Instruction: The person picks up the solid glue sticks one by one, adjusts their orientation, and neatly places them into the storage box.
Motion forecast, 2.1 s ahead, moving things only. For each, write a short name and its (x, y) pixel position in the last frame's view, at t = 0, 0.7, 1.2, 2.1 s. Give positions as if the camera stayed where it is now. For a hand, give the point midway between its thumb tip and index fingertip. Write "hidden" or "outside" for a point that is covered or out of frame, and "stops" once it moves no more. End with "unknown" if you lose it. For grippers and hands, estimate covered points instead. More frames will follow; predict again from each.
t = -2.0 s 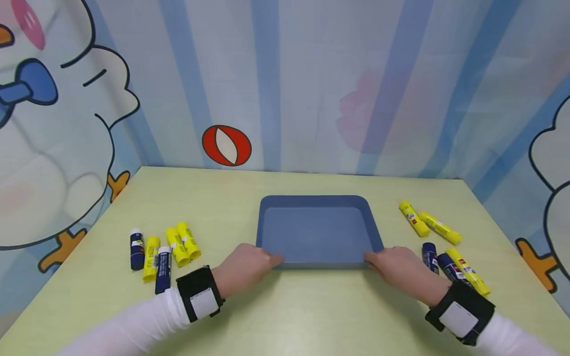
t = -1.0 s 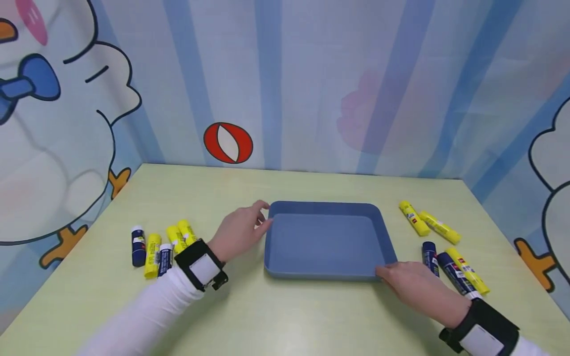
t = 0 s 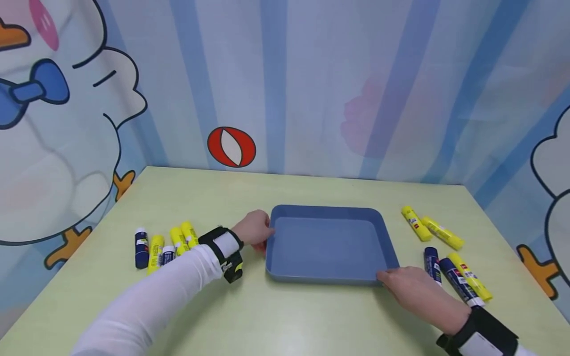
right hand: (377, 277) (375, 279) (376, 269) (429, 198)

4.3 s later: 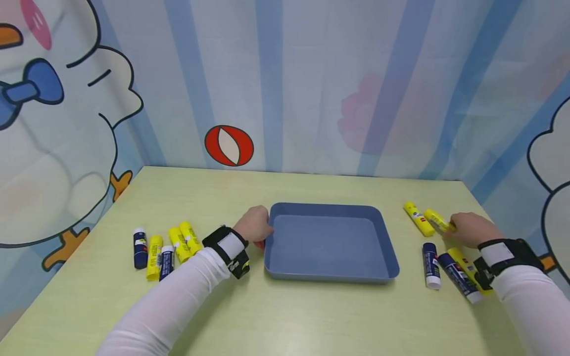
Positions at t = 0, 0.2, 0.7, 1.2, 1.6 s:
yellow glue stick: (441, 222) (440, 223) (436, 218) (406, 210) (375, 212)
right hand: (434, 230) (434, 230) (428, 225) (402, 217) (378, 217)

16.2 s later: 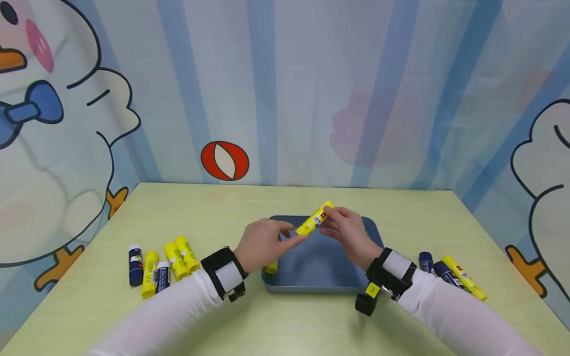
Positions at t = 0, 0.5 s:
yellow glue stick: (316, 220) (304, 235)
left hand: (296, 231) (263, 235)
right hand: (321, 207) (306, 216)

